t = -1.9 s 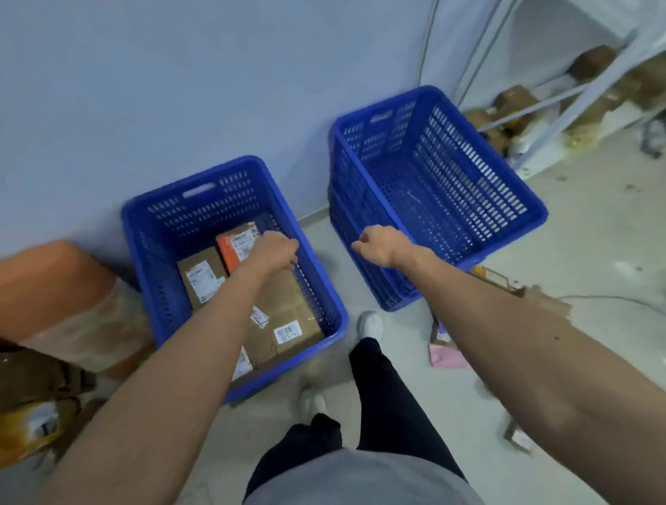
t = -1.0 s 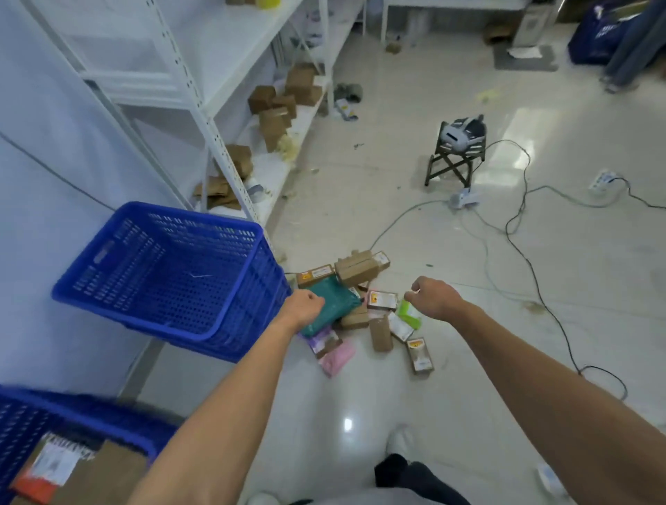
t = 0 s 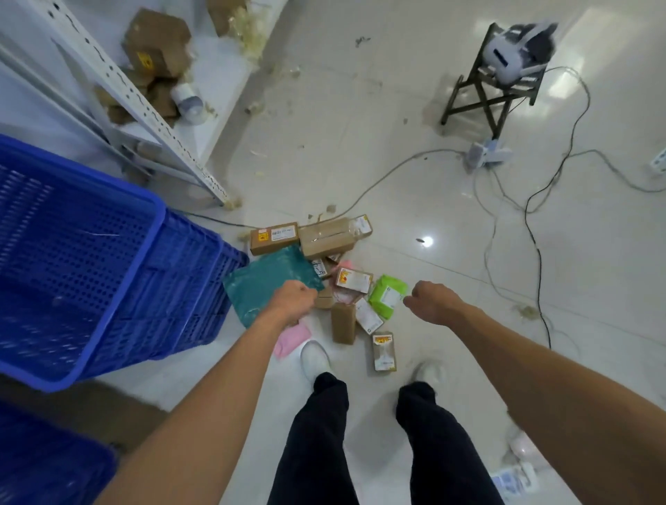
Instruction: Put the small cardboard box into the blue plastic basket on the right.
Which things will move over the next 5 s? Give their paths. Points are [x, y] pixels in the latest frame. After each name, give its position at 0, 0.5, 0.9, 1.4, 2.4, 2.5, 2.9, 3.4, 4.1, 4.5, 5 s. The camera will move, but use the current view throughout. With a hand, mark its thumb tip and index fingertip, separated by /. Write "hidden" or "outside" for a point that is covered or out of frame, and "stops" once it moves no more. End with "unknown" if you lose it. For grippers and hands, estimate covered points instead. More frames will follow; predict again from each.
small brown box with handwritten numbers: [343, 323] [343, 323] [342, 325] [347, 314] [385, 238] [379, 237] [300, 258] [159, 251] outside outside outside
left hand: [313, 294]/[313, 306] [336, 311]/[333, 318] [337, 319]/[334, 312] [339, 312]/[340, 300] [375, 246]/[375, 226] [371, 242]/[367, 227] [289, 284]/[281, 248] [157, 233]/[133, 238] outside outside outside
right hand: [406, 297]/[417, 300] [371, 312]/[377, 316] [341, 307]/[342, 317] [349, 288]/[349, 301] [401, 178]/[374, 218] [394, 174]/[362, 217] [300, 198]/[284, 210] [159, 216]/[154, 195] outside outside/[1, 225] outside/[1, 207]

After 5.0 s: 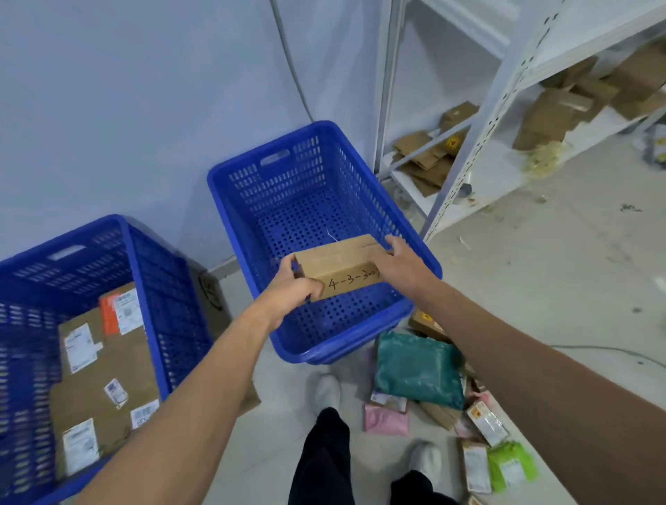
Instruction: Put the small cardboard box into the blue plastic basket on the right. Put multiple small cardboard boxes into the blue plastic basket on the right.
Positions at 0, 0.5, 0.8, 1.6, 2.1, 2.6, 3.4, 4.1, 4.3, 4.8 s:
small brown box with handwritten numbers: [339, 268] [322, 252] [329, 264] [332, 324] [332, 334] [327, 326] stops
left hand: [319, 296]/[311, 261] [313, 271]/[295, 246] [326, 263]/[314, 269] [324, 309]/[316, 319] [318, 320]/[313, 329] [322, 297]/[314, 308] [405, 329]/[396, 352] outside outside outside
right hand: [370, 247]/[385, 233] [346, 233]/[355, 228] [347, 247]/[357, 245] [338, 305]/[339, 311] [331, 316]/[335, 318] [346, 300]/[353, 307] [484, 348]/[485, 327] outside outside outside

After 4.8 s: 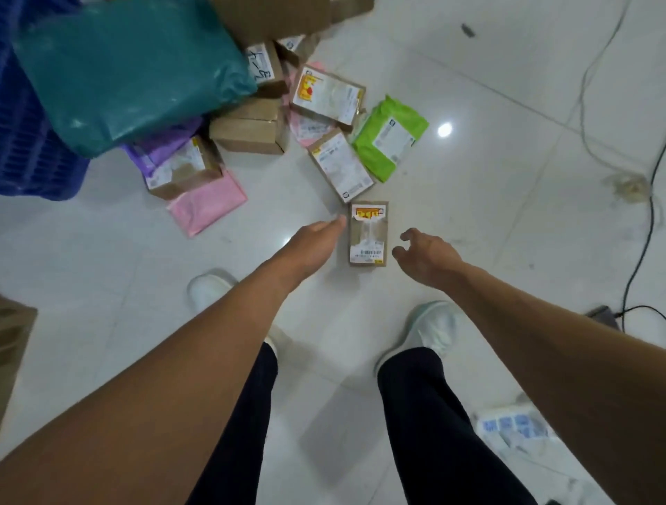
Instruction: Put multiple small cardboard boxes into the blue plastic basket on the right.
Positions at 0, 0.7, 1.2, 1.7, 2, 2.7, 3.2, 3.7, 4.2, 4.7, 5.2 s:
small box with torn label and red-yellow sticker: [368, 233] [370, 237] [402, 217] hidden hidden hidden hidden hidden outside outside outside
left hand: [347, 216]/[338, 224] [350, 201]/[379, 220] [353, 143]/[401, 167] unknown
right hand: [397, 246]/[405, 237] [389, 197]/[367, 224] [455, 114]/[381, 183] unknown

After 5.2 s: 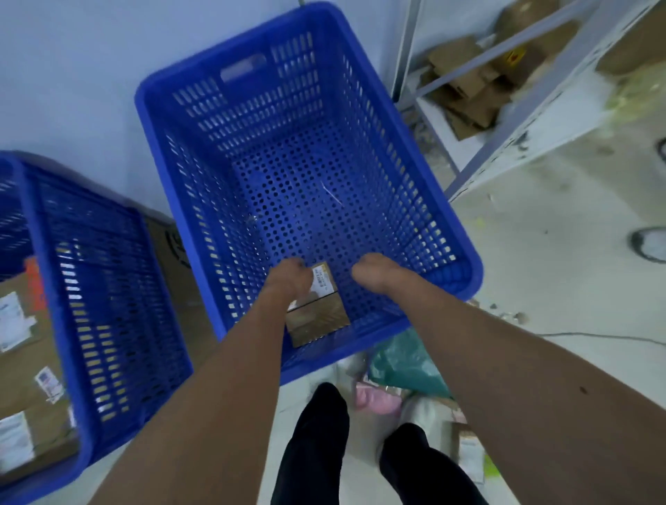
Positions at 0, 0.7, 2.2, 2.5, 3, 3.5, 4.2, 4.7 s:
small box with large white label: [469, 454] [469, 454] [469, 454] [469, 454] [469, 454] [472, 463] outside outside
left hand: [304, 267]/[306, 271] [342, 388]/[356, 406] outside outside [470, 477]/[469, 471] [464, 470]/[464, 464] outside outside
right hand: [360, 275]/[360, 281] [484, 401]/[485, 419] outside outside [492, 485]/[498, 473] [486, 466]/[481, 461] outside outside

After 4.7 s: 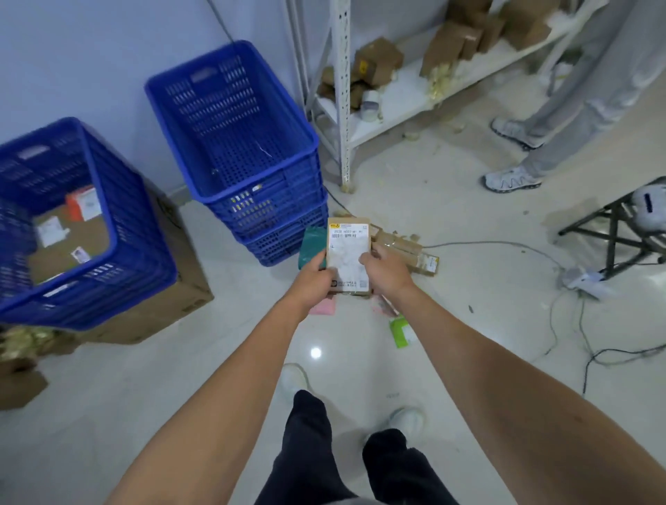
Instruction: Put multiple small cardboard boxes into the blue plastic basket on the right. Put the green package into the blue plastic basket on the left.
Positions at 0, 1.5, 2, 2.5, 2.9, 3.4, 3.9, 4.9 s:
small box with large white label: [349, 256] [221, 135] [229, 143] [246, 171] [242, 182] [233, 184] stops
left hand: [332, 275]/[344, 251] [196, 137]/[183, 141] [210, 138]/[210, 139] [231, 171]/[229, 170] [235, 182]/[230, 184] [227, 169]/[225, 167] [228, 152]/[233, 149] [279, 252]/[287, 245]
right hand: [361, 258]/[357, 251] [230, 117]/[239, 120] [234, 125]/[245, 131] [249, 164]/[255, 163] [242, 182]/[254, 184] [243, 162]/[255, 171] [248, 139]/[257, 152] [350, 252]/[352, 262]

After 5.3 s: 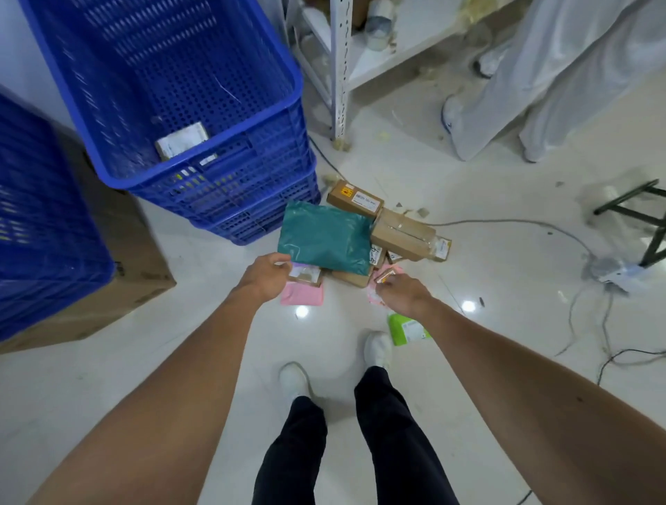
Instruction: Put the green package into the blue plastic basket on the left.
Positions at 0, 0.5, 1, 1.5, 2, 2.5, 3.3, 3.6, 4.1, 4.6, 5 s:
large dark green plastic package: [326, 237] [326, 237] [324, 238] [323, 237] [319, 240] [250, 248] outside outside outside outside outside
left hand: [288, 262]/[290, 257] [299, 246]/[298, 242] [303, 230]/[294, 224] [298, 232]/[293, 228] [277, 240]/[269, 231] [191, 294]/[182, 282] outside outside outside outside outside
right hand: [381, 284]/[384, 291] [376, 270]/[376, 265] [340, 239]/[350, 245] [339, 232]/[351, 242] [342, 237]/[358, 242] [302, 234]/[334, 203] [44, 342]/[93, 321] outside/[40, 265] outside outside outside

